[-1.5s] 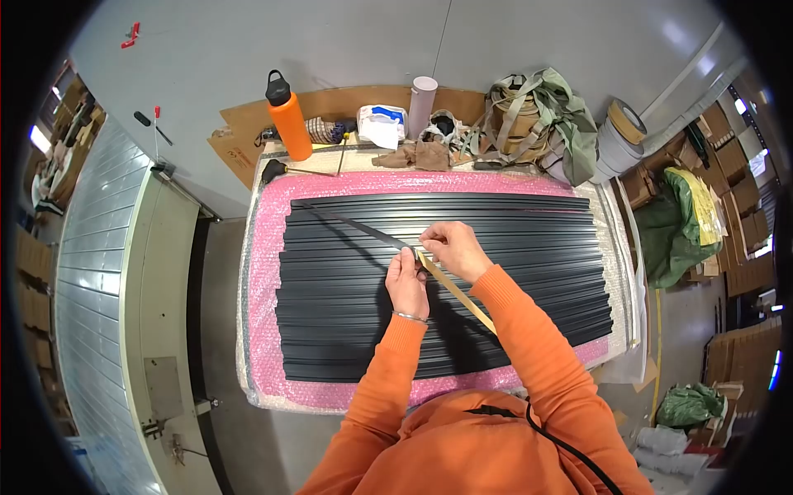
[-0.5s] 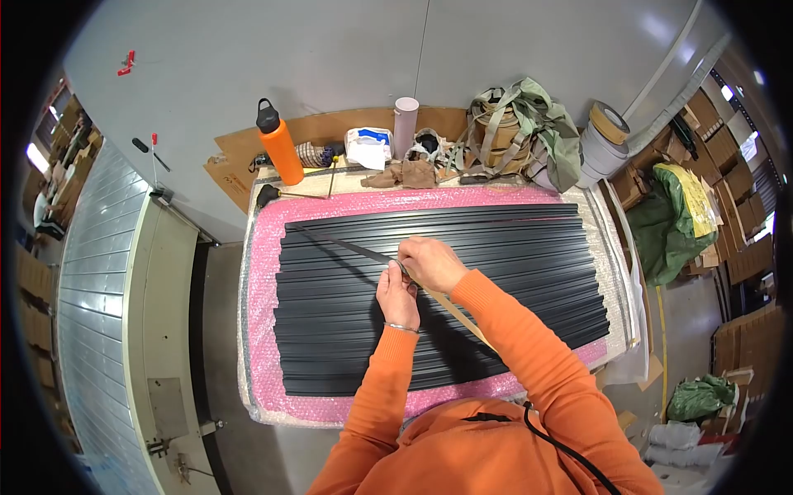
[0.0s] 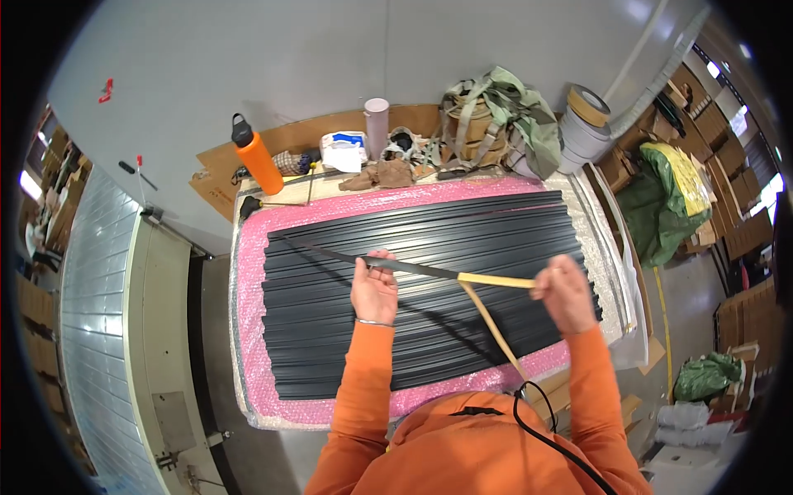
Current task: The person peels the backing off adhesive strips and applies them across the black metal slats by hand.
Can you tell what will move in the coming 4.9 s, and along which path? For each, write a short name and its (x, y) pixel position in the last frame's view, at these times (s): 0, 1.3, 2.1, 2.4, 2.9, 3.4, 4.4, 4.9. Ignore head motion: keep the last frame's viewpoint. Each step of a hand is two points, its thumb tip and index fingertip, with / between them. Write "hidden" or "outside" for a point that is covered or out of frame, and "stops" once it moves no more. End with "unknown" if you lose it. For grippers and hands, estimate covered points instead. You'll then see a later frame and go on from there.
black adhesive strip: (403, 266) (612, 287) (545, 252) (512, 225) (493, 188) (462, 207) (508, 196) (489, 199)
tan backing paper: (496, 281) (589, 362) (644, 343) (642, 292) (627, 232) (575, 192) (588, 197) (576, 205)
left hand: (358, 258)/(375, 253) (611, 259)/(626, 266) (604, 245)/(605, 250) (600, 274)/(588, 233) (479, 211)/(464, 196) stops
right hand: (555, 268)/(553, 269) (643, 382)/(641, 384) (650, 301)/(654, 298) (665, 231)/(671, 234) (639, 160)/(644, 168) (581, 189)/(586, 194) (588, 189)/(588, 188) (569, 189)/(572, 192)

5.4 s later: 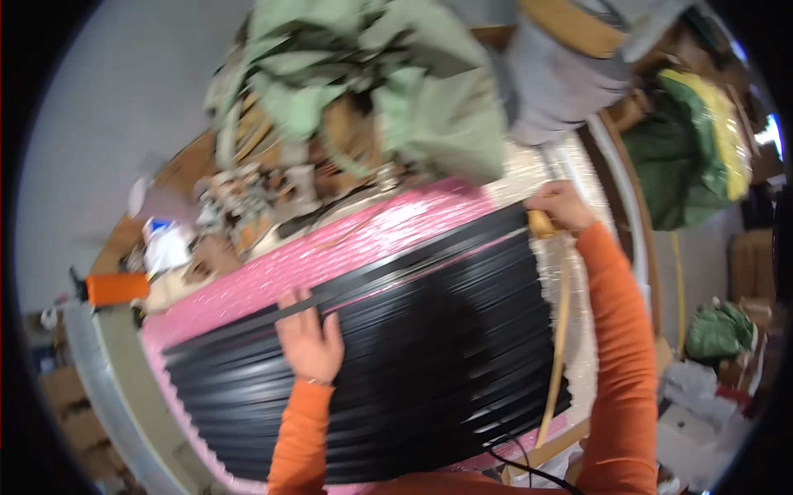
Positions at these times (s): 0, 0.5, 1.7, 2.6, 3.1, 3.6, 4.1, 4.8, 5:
black adhesive strip: (341, 290) (317, 294) (302, 308) (354, 284) (356, 280) (356, 280) (352, 282) (324, 299) (310, 300)
tan backing paper: (541, 224) (545, 225) (560, 230) (548, 225) (546, 224) (547, 223) (546, 224) (553, 224) (560, 222)
left hand: (330, 317)/(306, 292) (322, 320)/(308, 305) (320, 320)/(308, 306) (326, 318)/(314, 303) (326, 318)/(315, 302) (325, 319)/(315, 301) (324, 318)/(314, 301) (329, 323)/(315, 303) (348, 317)/(321, 289)
right hand: (528, 203)/(534, 206) (534, 200)/(543, 205) (575, 196)/(579, 200) (531, 202)/(539, 205) (530, 204)/(538, 206) (529, 203)/(537, 206) (529, 204)/(535, 206) (539, 200)/(546, 201) (548, 195)/(554, 195)

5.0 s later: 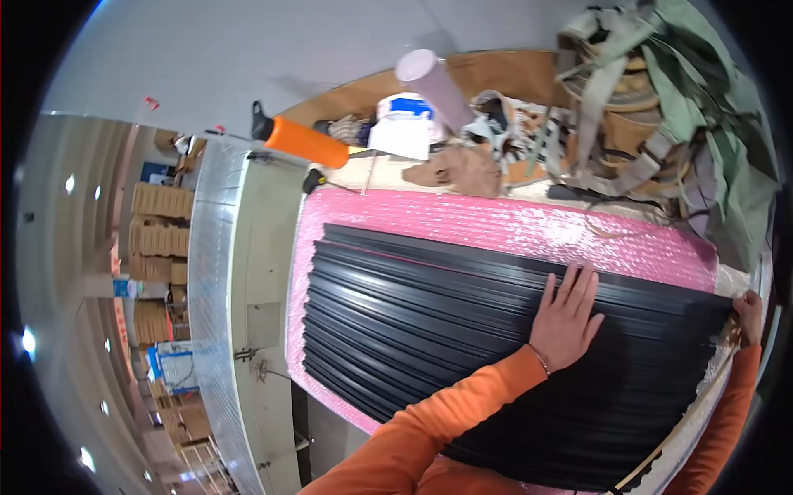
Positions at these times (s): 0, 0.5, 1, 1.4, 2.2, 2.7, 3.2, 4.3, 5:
black adhesive strip: (527, 266) (510, 260) (564, 275) (588, 273) (592, 277) (529, 262) (530, 249) stops
tan backing paper: (732, 332) (732, 339) (718, 362) (714, 373) (747, 344) (732, 343) (694, 463) hidden hidden
left hand: (594, 314)/(590, 274) (343, 238)/(338, 227) (627, 305)/(641, 274) (652, 299)/(663, 278) (653, 305)/(667, 280) (625, 315)/(640, 278) (348, 238)/(345, 229) outside outside
right hand: (738, 301)/(742, 305) (741, 299)/(741, 302) (731, 308)/(731, 312) (738, 303)/(738, 306) (728, 332)/(732, 327) (717, 313)/(725, 296) unknown

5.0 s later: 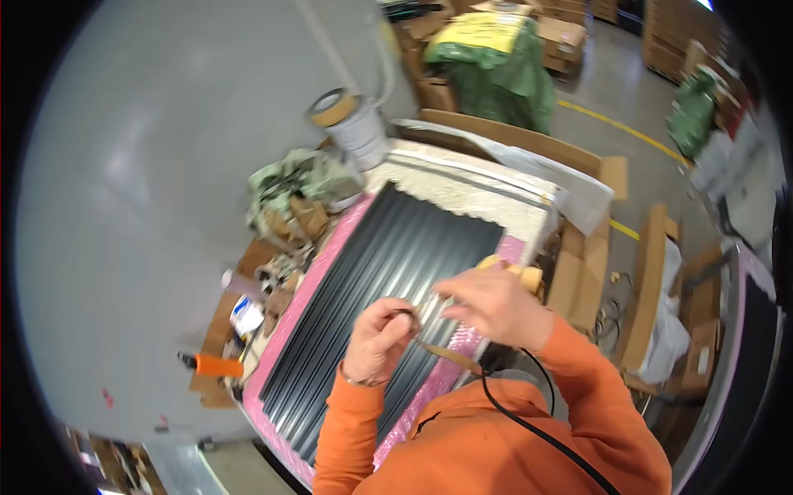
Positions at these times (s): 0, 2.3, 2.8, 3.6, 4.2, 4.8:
black adhesive strip: (411, 318) (292, 288) (279, 290) (339, 303) (315, 355) (294, 351)
tan backing paper: (514, 273) (498, 292) (461, 296) (478, 207) (402, 256) (355, 284)
left hand: (405, 320)/(410, 312) (97, 239)/(100, 240) (81, 255)/(83, 259) (244, 400)/(246, 396) (271, 421)/(270, 422) (263, 412)/(265, 414)
right hand: (448, 309)/(449, 291) (608, 257)/(613, 255) (430, 313)/(431, 288) (454, 185)/(450, 181) (382, 242)/(383, 239) (339, 269)/(343, 269)

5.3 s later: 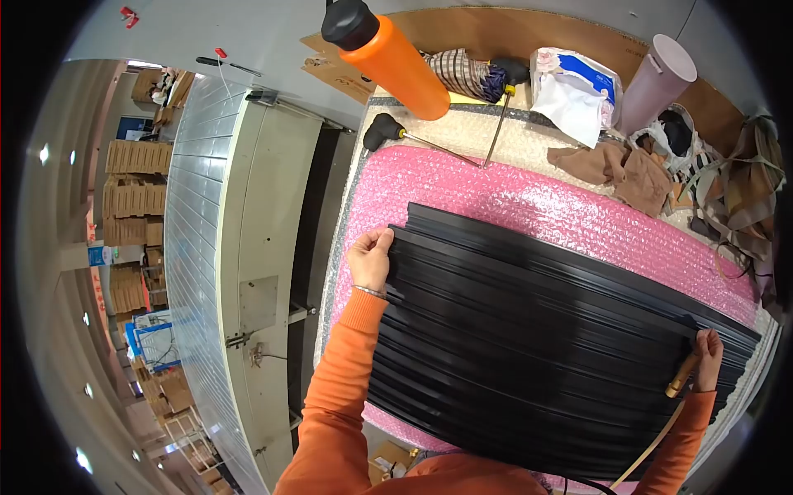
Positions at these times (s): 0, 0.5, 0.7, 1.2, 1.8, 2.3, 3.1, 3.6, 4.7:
black adhesive strip: (551, 281) (552, 282) (555, 283) (574, 290) (670, 320) (700, 437) (677, 471) hidden (667, 332)
tan backing paper: (682, 376) (682, 376) (682, 376) (684, 377) (684, 388) (678, 469) outside hidden (707, 429)
left hand: (388, 231)/(389, 230) (388, 231)/(389, 231) (390, 230)/(390, 231) (385, 225)/(386, 228) (648, 389)/(673, 366) (696, 431)/(695, 426) (707, 443)/(709, 438) (707, 432)/(705, 425) (713, 362)/(706, 355)
right hand: (701, 331)/(701, 340) (702, 329)/(701, 336) (703, 329)/(702, 337) (700, 333)/(697, 341) (702, 362)/(703, 347) (698, 455)/(702, 451) outside unknown

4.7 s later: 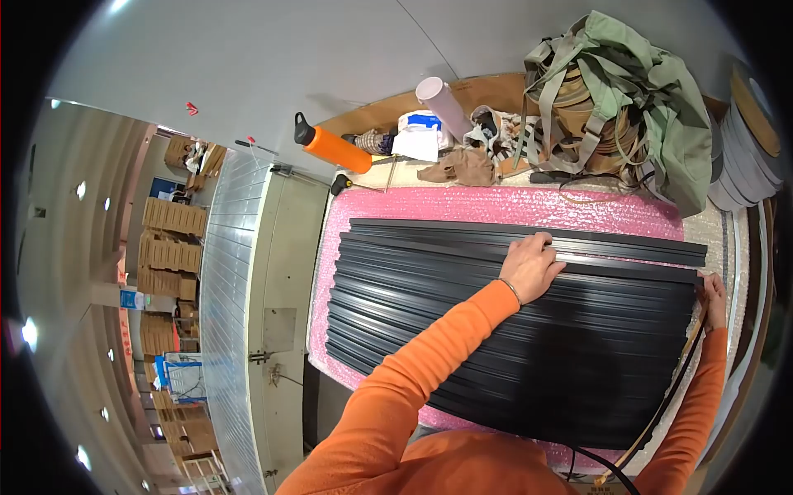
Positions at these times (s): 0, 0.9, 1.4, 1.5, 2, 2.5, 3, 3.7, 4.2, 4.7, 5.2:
black adhesive strip: (518, 259) (569, 259) (575, 257) (576, 257) (574, 257) (571, 256) (558, 256) (527, 256) (518, 255) (494, 251) (514, 250)
tan backing paper: (675, 377) (665, 400) (669, 397) (669, 395) (669, 389) (669, 389) (669, 385) (679, 370) (677, 370) (681, 375) (655, 398)
left hand: (562, 263)/(552, 260) (559, 269)/(557, 246) (556, 267)/(557, 247) (554, 265)/(558, 248) (551, 263)/(555, 248) (552, 262)/(554, 249) (551, 262)/(553, 248) (548, 262)/(550, 247) (484, 254)/(486, 240) (395, 243)/(395, 232) (380, 233)/(372, 214)

